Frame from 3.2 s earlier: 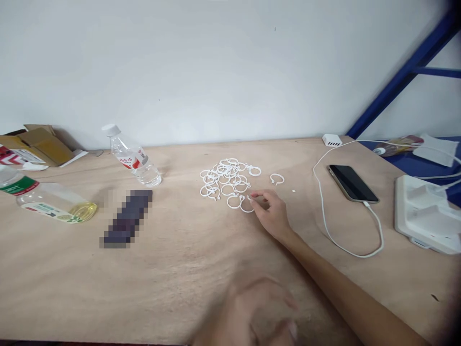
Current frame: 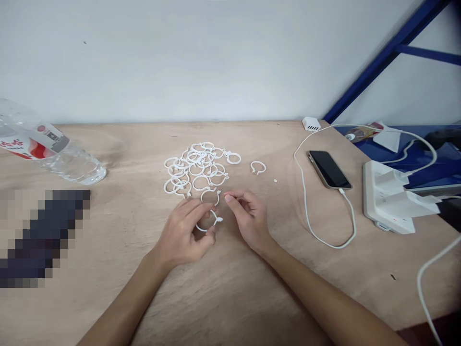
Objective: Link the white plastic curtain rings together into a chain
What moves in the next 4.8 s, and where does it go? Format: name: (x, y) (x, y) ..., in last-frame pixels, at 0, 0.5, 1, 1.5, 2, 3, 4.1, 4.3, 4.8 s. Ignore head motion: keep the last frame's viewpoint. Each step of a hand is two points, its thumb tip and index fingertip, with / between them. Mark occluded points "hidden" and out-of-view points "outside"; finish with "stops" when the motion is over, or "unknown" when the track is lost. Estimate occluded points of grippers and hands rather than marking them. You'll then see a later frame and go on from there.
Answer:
white plastic curtain ring: (206, 220) (217, 231) stops
white plastic curtain ring: (210, 197) (210, 197) (212, 203) (211, 201) (211, 206) (208, 208) (206, 235) stops
white plastic curtain ring: (200, 183) (200, 183) (200, 183) (200, 183) (200, 183) (200, 183) (201, 195) (203, 198) (208, 198)
left hand: (211, 224)/(218, 212) (209, 211)/(214, 205) (215, 214)/(214, 212) (210, 207)/(208, 210) (211, 211)/(208, 195) (211, 215)/(215, 198) (202, 204)/(205, 199) (206, 205)/(205, 204) (205, 208)/(209, 207)
right hand: (227, 196)/(224, 198) (228, 192)/(225, 193) (228, 192)/(224, 194) (227, 193)/(223, 193) (223, 196)/(217, 196) (219, 201)/(208, 196) (222, 205)/(215, 210) (223, 203)/(215, 203) (222, 199)/(217, 189)

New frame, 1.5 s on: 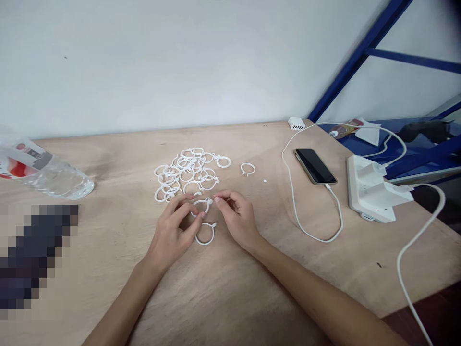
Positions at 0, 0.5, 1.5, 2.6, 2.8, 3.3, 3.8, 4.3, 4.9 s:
white plastic curtain ring: (200, 207) (201, 211) (197, 214) (198, 241) stops
white plastic curtain ring: (192, 189) (192, 189) (192, 189) (192, 201) (194, 204) (199, 203) (199, 214) (194, 217) hidden
left hand: (200, 213)/(199, 215) (202, 217)/(197, 201) (201, 221)/(204, 203) (193, 210)/(197, 205) (197, 211)/(197, 210) (196, 214)/(199, 212) (207, 222)/(204, 200) (200, 222)/(203, 205) (187, 207)/(186, 199)
right hand: (217, 197)/(213, 197) (212, 201)/(207, 201) (208, 206)/(197, 202) (212, 210)/(204, 215) (213, 207)/(205, 208) (211, 203)/(207, 194) (210, 204)/(204, 201) (207, 207)/(198, 205) (208, 219)/(196, 221)

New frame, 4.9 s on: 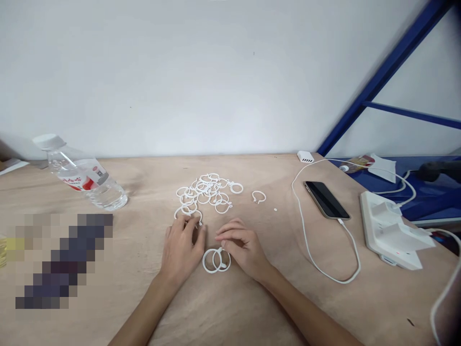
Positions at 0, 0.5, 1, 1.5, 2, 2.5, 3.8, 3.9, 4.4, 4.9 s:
white plastic curtain ring: (194, 217) (210, 236) (216, 234) (214, 235) (213, 235) (213, 237) (198, 241) stops
white plastic curtain ring: hidden hidden hidden hidden hidden (193, 211) (188, 217) (188, 217) (205, 230) (209, 231)
white plastic curtain ring: (185, 214) (185, 214) (185, 214) (185, 214) (185, 214) (185, 214) (185, 220) (185, 220) (194, 232) (185, 223)
left hand: (204, 227)/(203, 219) (212, 237)/(217, 232) (216, 243)/(216, 218) (216, 242)/(220, 230) (217, 239)/(220, 233) (219, 243)/(219, 232) unknown
right hand: (223, 241)/(213, 242) (213, 248)/(212, 227) (219, 233)/(216, 228) (222, 229)/(216, 228) (223, 230)/(217, 230) (224, 229)/(217, 232) (223, 233)/(218, 228) (222, 233)/(218, 227) (213, 238)/(210, 222) (216, 234)/(211, 230)

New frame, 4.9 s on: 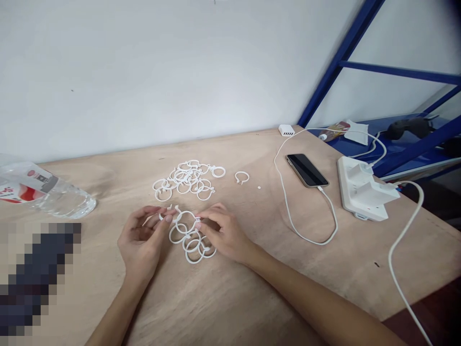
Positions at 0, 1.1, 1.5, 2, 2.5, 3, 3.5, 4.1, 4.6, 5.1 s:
white plastic curtain ring: (194, 252) (194, 252) (194, 252) (194, 252) (194, 252) (193, 256) (194, 263) stops
white plastic curtain ring: (187, 222) (188, 219) (186, 222) (187, 225) (187, 227) (173, 239) hidden hidden hidden hidden
white plastic curtain ring: (155, 219) (147, 210) (148, 211) (148, 211) (148, 211) (155, 211) (185, 221) (190, 227) (192, 233) hidden
left hand: (169, 216)/(157, 210) (161, 218)/(163, 209) (188, 230)/(185, 211) (188, 231)/(190, 217) (167, 220)/(166, 207) (161, 214)/(159, 208) (185, 229)/(187, 212) (193, 234)/(190, 220) (188, 217)/(191, 208) (204, 205)/(208, 205)
right hand: (196, 224)/(190, 220) (199, 220)/(194, 216) (197, 221)/(190, 219) (199, 220)/(194, 228) (198, 223)/(191, 225) (187, 248)/(177, 239) (202, 216)/(194, 205) (202, 217)/(198, 220) (199, 223)/(196, 229) (205, 216)/(202, 222)

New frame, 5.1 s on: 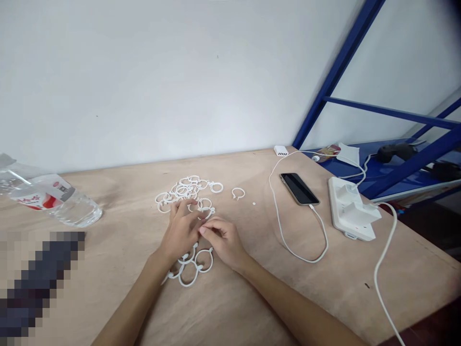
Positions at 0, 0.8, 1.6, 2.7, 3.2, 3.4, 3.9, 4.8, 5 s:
white plastic curtain ring: (194, 207) (187, 222) (191, 232) (187, 239) hidden hidden hidden hidden hidden
white plastic curtain ring: hidden (193, 209) (193, 209) (185, 212) (189, 230) (188, 234) (186, 237) hidden hidden
white plastic curtain ring: (205, 204) (205, 204) (205, 204) (207, 218) (206, 218) (206, 218) (206, 218) (187, 237) (186, 238)
left hand: (201, 218)/(205, 218) (186, 229)/(187, 223) (194, 236)/(191, 225) (184, 218)/(185, 220) (186, 244)/(190, 242) (188, 245)/(192, 237) (188, 244)/(189, 242) (192, 247)/(188, 222) (195, 250)/(190, 225)
right hand: (202, 228)/(199, 233) (205, 223)/(202, 215) (204, 223)/(199, 227) (208, 230)/(202, 220) (202, 225)/(194, 220) (202, 226)/(193, 224) (201, 229)/(197, 235) (196, 232)/(196, 231) (192, 236)/(193, 235)

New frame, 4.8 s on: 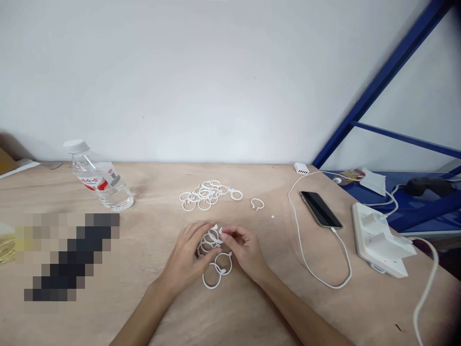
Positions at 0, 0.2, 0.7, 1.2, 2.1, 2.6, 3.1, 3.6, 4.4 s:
white plastic curtain ring: (204, 205) (204, 205) (204, 205) (204, 205) (205, 212) (216, 231) stops
left hand: (216, 247)/(214, 223) (220, 250)/(217, 226) (217, 247)/(222, 233) (218, 249)/(223, 232) (208, 217)/(203, 218) (218, 242)/(217, 239) (220, 244)/(217, 236) (221, 245)/(216, 245) (191, 212)/(186, 216)
right hand: (222, 233)/(221, 233) (220, 236)/(219, 236) (220, 236)/(215, 230) (222, 234)/(219, 237) (222, 238)/(217, 233) (228, 226)/(221, 221) (227, 228)/(223, 236) (228, 229)/(226, 239) (220, 234)/(215, 237)

